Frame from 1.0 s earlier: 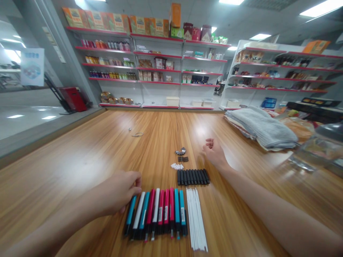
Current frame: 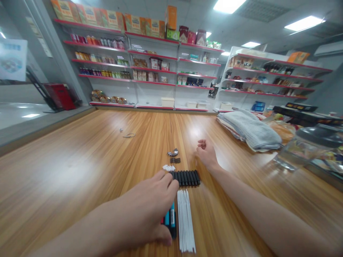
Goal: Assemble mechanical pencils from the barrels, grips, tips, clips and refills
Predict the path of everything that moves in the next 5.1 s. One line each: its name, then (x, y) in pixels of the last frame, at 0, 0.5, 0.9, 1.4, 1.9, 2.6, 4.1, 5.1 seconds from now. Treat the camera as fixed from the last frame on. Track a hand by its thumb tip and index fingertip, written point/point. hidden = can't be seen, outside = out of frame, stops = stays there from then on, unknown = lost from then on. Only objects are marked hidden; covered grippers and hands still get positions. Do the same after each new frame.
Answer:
teal pencil barrel: (173, 216) (174, 219) (174, 206) (149, 152) (147, 152) (150, 147) (154, 149) (162, 156)
left hand: (173, 246)/(176, 204) (171, 237)/(175, 211) (171, 216)/(172, 196) (152, 148)/(158, 145) (148, 147)/(151, 148) (156, 151)/(159, 150) (157, 153)/(160, 152) (160, 159)/(168, 154)
right hand: (199, 148)/(199, 143) (199, 148)/(198, 143) (199, 147)/(198, 143) (200, 144)/(196, 140) (196, 153)/(188, 152) (180, 165)/(175, 166) (181, 165)/(177, 167) (180, 165)/(182, 166)

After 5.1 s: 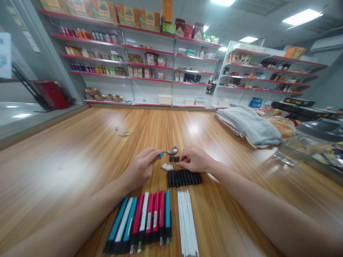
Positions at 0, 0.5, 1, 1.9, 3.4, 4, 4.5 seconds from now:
small white plastic insert: hidden hidden (172, 167) (174, 163) (165, 158) hidden hidden
left hand: (159, 158)/(167, 152) (162, 161)/(170, 152) (162, 161)/(170, 152) (162, 162)/(169, 153) (163, 163)/(166, 160) (163, 164)/(166, 161) (159, 161)/(161, 159)
right hand: (180, 164)/(182, 164) (179, 160)/(181, 161) (175, 166)/(180, 165) (176, 164)/(181, 164) (167, 157)/(167, 159) (169, 159)/(172, 159) (189, 208)/(206, 207)

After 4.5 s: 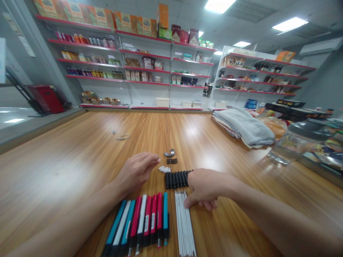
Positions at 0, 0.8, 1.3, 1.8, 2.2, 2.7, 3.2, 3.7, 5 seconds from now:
white refill: (190, 221) (191, 222) (210, 216) (179, 169) (176, 150) (174, 152) (176, 159) (173, 163) (162, 157)
right hand: (187, 210)/(203, 208) (188, 214)/(206, 209) (202, 215)/(212, 214) (182, 165)/(185, 165) (183, 145)/(184, 149) (180, 151)/(180, 153) (179, 162)/(178, 159) (177, 166)/(174, 166) (179, 158)/(178, 157)

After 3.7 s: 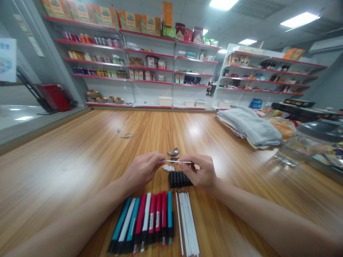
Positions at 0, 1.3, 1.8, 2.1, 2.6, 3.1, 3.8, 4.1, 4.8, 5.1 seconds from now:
white refill: (177, 161) (166, 155) (166, 156) (166, 157) (166, 157) (167, 158) (168, 160) (168, 161) (169, 161) (160, 149)
small metal spring: hidden (180, 160) (180, 160) (181, 159) (181, 158) (181, 155) (175, 160) (175, 160) (173, 160) (163, 147)
left hand: (163, 164)/(165, 162) (160, 160)/(161, 161) (160, 161)/(161, 161) (161, 161)/(162, 161) (161, 161)/(162, 161) (162, 162)/(162, 162) (163, 164)/(163, 164) (163, 165)/(163, 164) (164, 163)/(164, 162) (157, 152)/(156, 153)
right hand: (181, 165)/(179, 164) (182, 157)/(181, 156) (181, 160)/(180, 158) (183, 159)/(181, 157) (183, 159)/(182, 158) (186, 157)/(182, 156) (183, 161)/(176, 151) (182, 162)/(175, 153) (181, 159)/(176, 152) (185, 144)/(180, 143)

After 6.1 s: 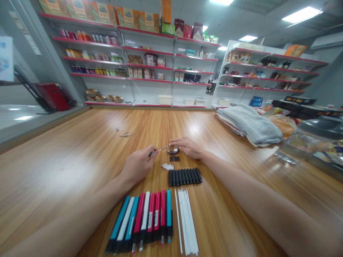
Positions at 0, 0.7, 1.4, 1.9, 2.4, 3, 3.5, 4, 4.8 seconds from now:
teal pencil barrel: (151, 154) (150, 153) (150, 153) (151, 154) (153, 158) stops
white refill: (162, 149) (161, 148) (161, 148) (161, 150) (163, 155) stops
black pencil grip: (199, 175) (199, 175) (199, 175) (199, 175) (199, 175) (199, 175) (199, 175) (202, 174) (189, 150)
silver cone tip: hidden (169, 146) (169, 144) (176, 149) (185, 155) stops
left hand: (158, 153)/(157, 153) (157, 151)/(157, 152) (157, 151)/(157, 153) (157, 153)/(157, 154) (160, 157)/(160, 159) stops
right hand: (179, 146)/(170, 145) (169, 146)/(172, 148) (171, 143)/(171, 141) (188, 138)/(188, 142) (184, 157)/(185, 157) (185, 154)/(185, 156) (190, 158)/(195, 158) (203, 169)/(198, 168) (195, 148)/(195, 152)

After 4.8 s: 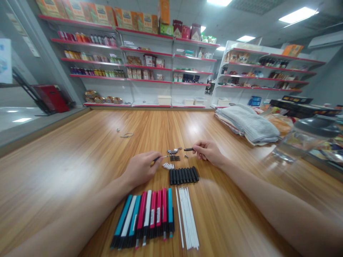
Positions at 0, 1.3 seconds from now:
black pencil grip: (189, 149) (181, 153)
right hand: (194, 147)/(195, 151) (187, 153)/(187, 153)

